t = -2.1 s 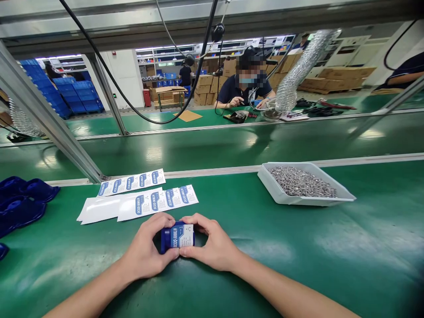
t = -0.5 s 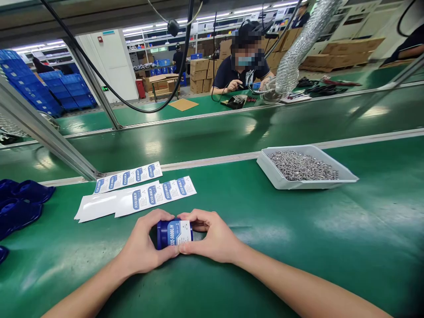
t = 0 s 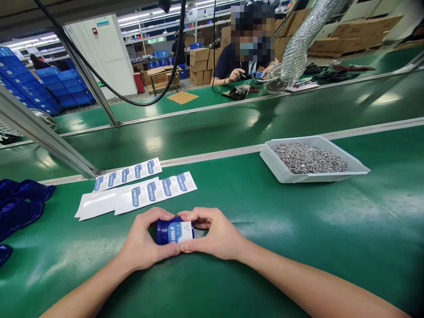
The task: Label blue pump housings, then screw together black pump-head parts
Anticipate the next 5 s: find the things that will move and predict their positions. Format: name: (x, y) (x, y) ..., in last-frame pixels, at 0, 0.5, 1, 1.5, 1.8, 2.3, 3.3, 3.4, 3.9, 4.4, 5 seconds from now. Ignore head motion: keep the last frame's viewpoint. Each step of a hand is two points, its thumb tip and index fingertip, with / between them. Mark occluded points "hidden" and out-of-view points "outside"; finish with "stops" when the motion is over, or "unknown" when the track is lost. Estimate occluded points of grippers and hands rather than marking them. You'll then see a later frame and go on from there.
blue pump housing: (174, 232) (175, 232) (177, 236) (176, 235) (175, 238) (177, 238) (175, 241) (175, 240) (176, 255) (184, 228) (175, 232)
left hand: (181, 245)/(174, 223) (183, 241)/(173, 227) (182, 223)/(176, 226) (175, 216)/(172, 226) (177, 222)/(175, 230) (168, 217)/(172, 220) (166, 218)/(170, 211) (166, 219)/(169, 210) (165, 231)/(171, 212) (170, 244)/(174, 209) (169, 233)/(169, 222)
right hand: (181, 252)/(184, 226) (183, 251)/(181, 226) (181, 223)/(186, 226) (174, 256)/(178, 230) (175, 248)/(179, 231) (173, 239)/(172, 226) (163, 233)/(167, 229) (166, 232)/(168, 228) (188, 232)/(176, 222) (192, 212)/(175, 208) (180, 233)/(168, 207)

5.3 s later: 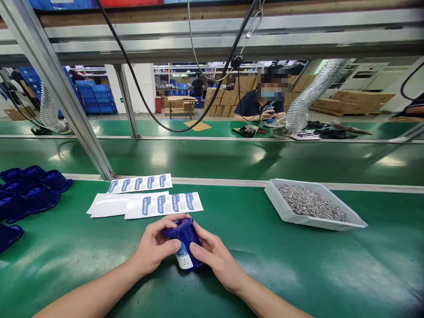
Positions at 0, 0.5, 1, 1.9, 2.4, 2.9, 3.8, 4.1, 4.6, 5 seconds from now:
left hand: (181, 242)/(179, 234) (184, 243)/(181, 230) (183, 243)/(180, 230) (182, 244)/(178, 232) (182, 236)/(180, 231) (192, 258)/(185, 234) (184, 237)/(178, 229) (189, 249)/(179, 233) (199, 272)/(183, 218) (197, 274)/(183, 220)
right hand: (190, 243)/(181, 216) (190, 241)/(184, 213) (190, 241)/(185, 213) (189, 243)/(186, 213) (189, 242)/(186, 213) (191, 239)/(185, 215) (189, 239)/(184, 217) (189, 242)/(185, 217) (194, 232)/(187, 215) (194, 235)/(186, 215)

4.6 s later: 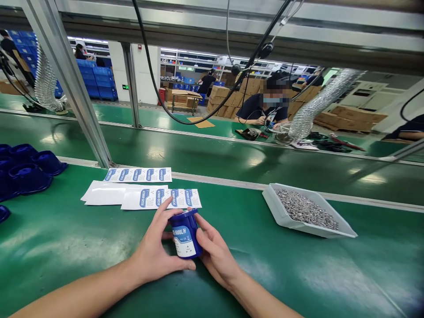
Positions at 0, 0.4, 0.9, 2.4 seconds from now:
blue pump housing: (185, 234) (185, 236) (183, 239) (239, 203)
left hand: (196, 268)/(184, 213) (195, 270)/(184, 214) (182, 234)/(184, 224) (132, 207)/(135, 193)
right hand: (195, 228)/(186, 210) (195, 231)/(186, 210) (190, 240)/(184, 210) (157, 204)/(151, 196)

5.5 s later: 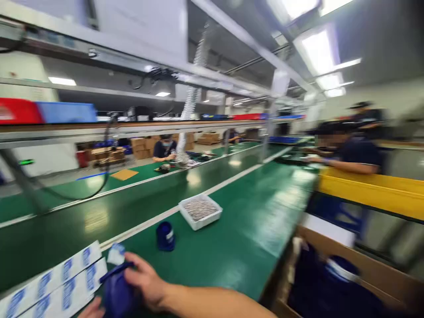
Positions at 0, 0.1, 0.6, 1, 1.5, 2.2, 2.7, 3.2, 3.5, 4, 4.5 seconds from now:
blue pump housing: (119, 292) (118, 302) outside outside stops
blue and white label sticker: (116, 254) (117, 251) (103, 265) (99, 269) (111, 284) outside outside stops
right hand: (121, 281)/(117, 256) (119, 284)/(119, 255) (113, 295)/(112, 266) outside/(112, 269) (115, 278)/(122, 283) (108, 308)/(115, 316) (108, 313)/outside stops

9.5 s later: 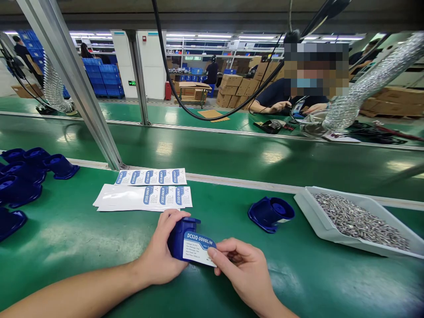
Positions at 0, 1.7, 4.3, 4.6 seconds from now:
blue pump housing: (183, 238) (184, 240) hidden (201, 257)
blue and white label sticker: (199, 248) (199, 246) hidden (211, 275)

